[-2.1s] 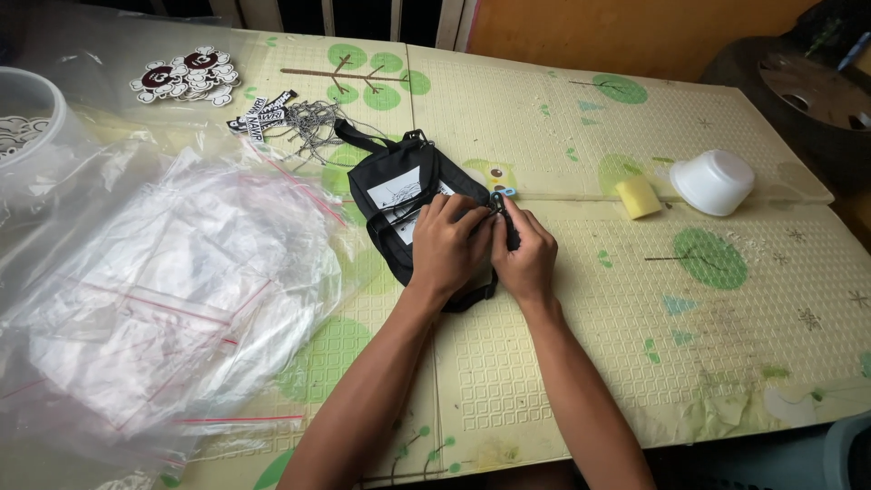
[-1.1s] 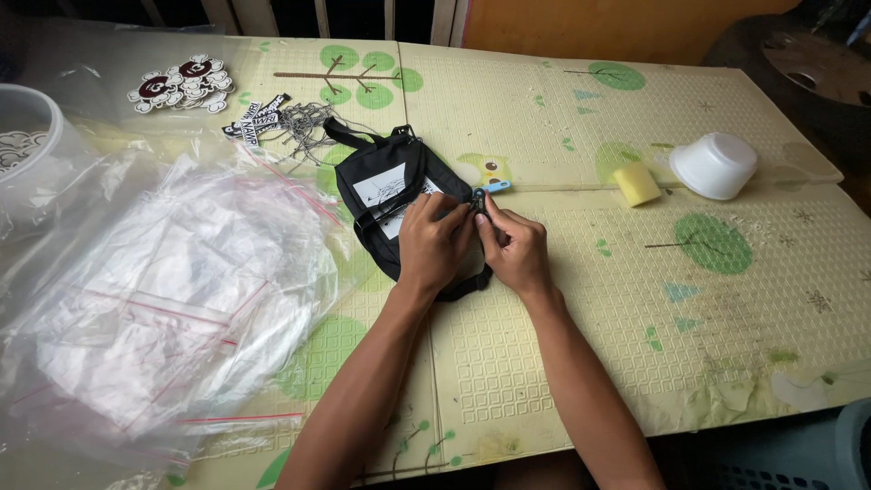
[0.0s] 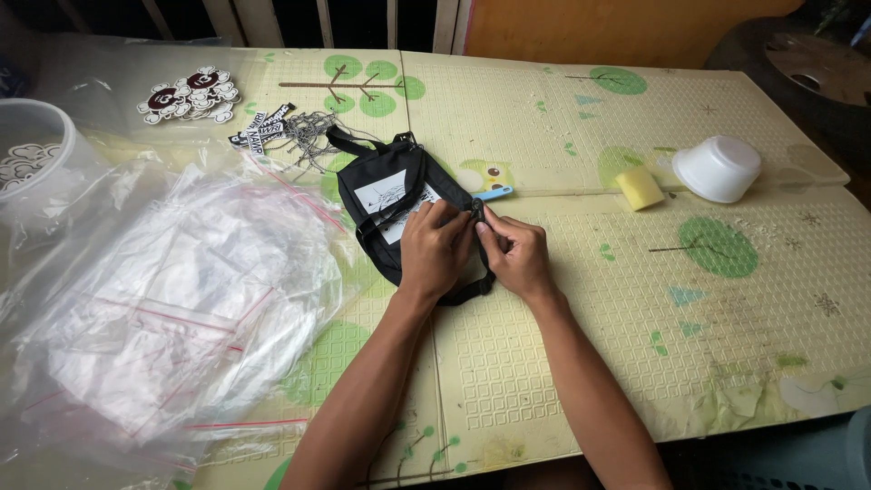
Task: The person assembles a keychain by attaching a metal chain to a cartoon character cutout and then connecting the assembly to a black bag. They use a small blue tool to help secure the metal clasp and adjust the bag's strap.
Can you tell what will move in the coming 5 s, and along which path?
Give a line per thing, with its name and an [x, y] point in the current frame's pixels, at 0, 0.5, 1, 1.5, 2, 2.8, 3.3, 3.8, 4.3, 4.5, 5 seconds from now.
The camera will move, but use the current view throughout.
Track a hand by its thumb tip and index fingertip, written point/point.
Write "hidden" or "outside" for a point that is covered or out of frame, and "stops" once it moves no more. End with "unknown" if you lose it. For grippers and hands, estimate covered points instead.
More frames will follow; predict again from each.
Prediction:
right hand: [482, 225]/[478, 204] [502, 215]/[491, 200] [493, 214]/[489, 201] [494, 219]/[493, 205] [493, 218]/[494, 201] [485, 224]/[484, 198] [483, 228]/[483, 198] stops

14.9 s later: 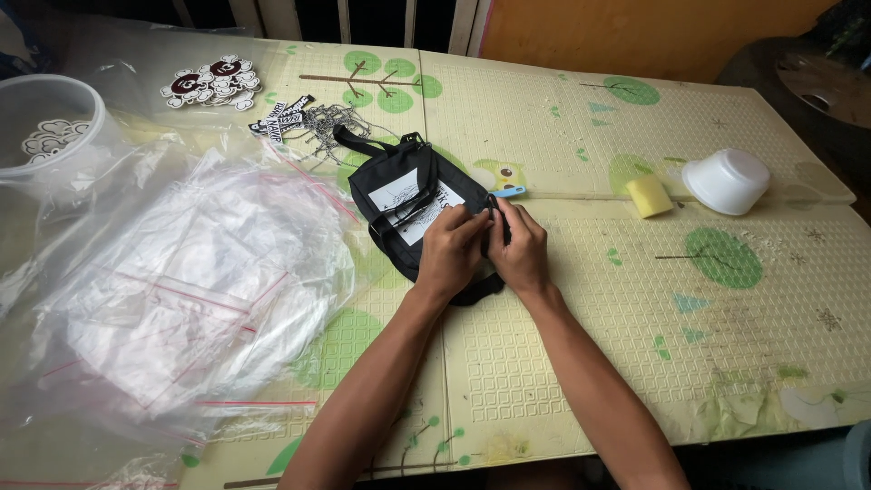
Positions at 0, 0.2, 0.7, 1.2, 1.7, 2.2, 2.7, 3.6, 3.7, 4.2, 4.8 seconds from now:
black sling bag with white patch: [416, 211] [417, 209] [416, 208] [417, 197] [430, 211] [428, 213] [413, 231] [418, 229] [422, 227] [515, 174] [527, 182]
cartoon cutout keychain: hidden hidden hidden [515, 218] [515, 218] [515, 218] [515, 218] [499, 282] [500, 288] [527, 265] [504, 259]
left hand: [487, 222]/[489, 217] [487, 223]/[490, 217] [479, 215]/[480, 208] [436, 194]/[404, 172] [401, 168]/[405, 178] [445, 179]/[447, 171] [491, 229]/[476, 235] [454, 212]/[450, 211] [456, 211]/[454, 210] [395, 200]/[390, 199] [257, 294]/[213, 276]
right hand: [496, 210]/[492, 195] [497, 211]/[493, 194] [491, 213]/[489, 196] [525, 196]/[525, 185] [437, 275]/[440, 262] [453, 251]/[460, 252] [596, 186]/[608, 189] [510, 223]/[513, 187] [481, 247]/[485, 194] [553, 206]/[575, 178] [534, 210]/[570, 199]

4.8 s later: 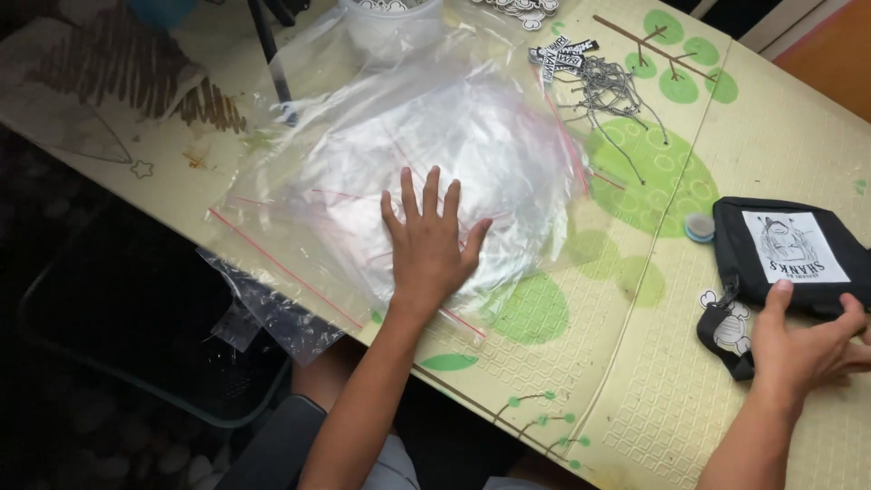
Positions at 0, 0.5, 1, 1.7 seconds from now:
clear plastic zip bag: hidden [488, 159] [481, 152] [637, 80]
left hand: [487, 221]/[455, 183] [505, 253]/[501, 232] [471, 243]/[440, 205] [485, 251]/[441, 199]
right hand: [783, 288]/[843, 302] [510, 207]/[501, 166] [478, 109]/[468, 104] outside/[723, 36]

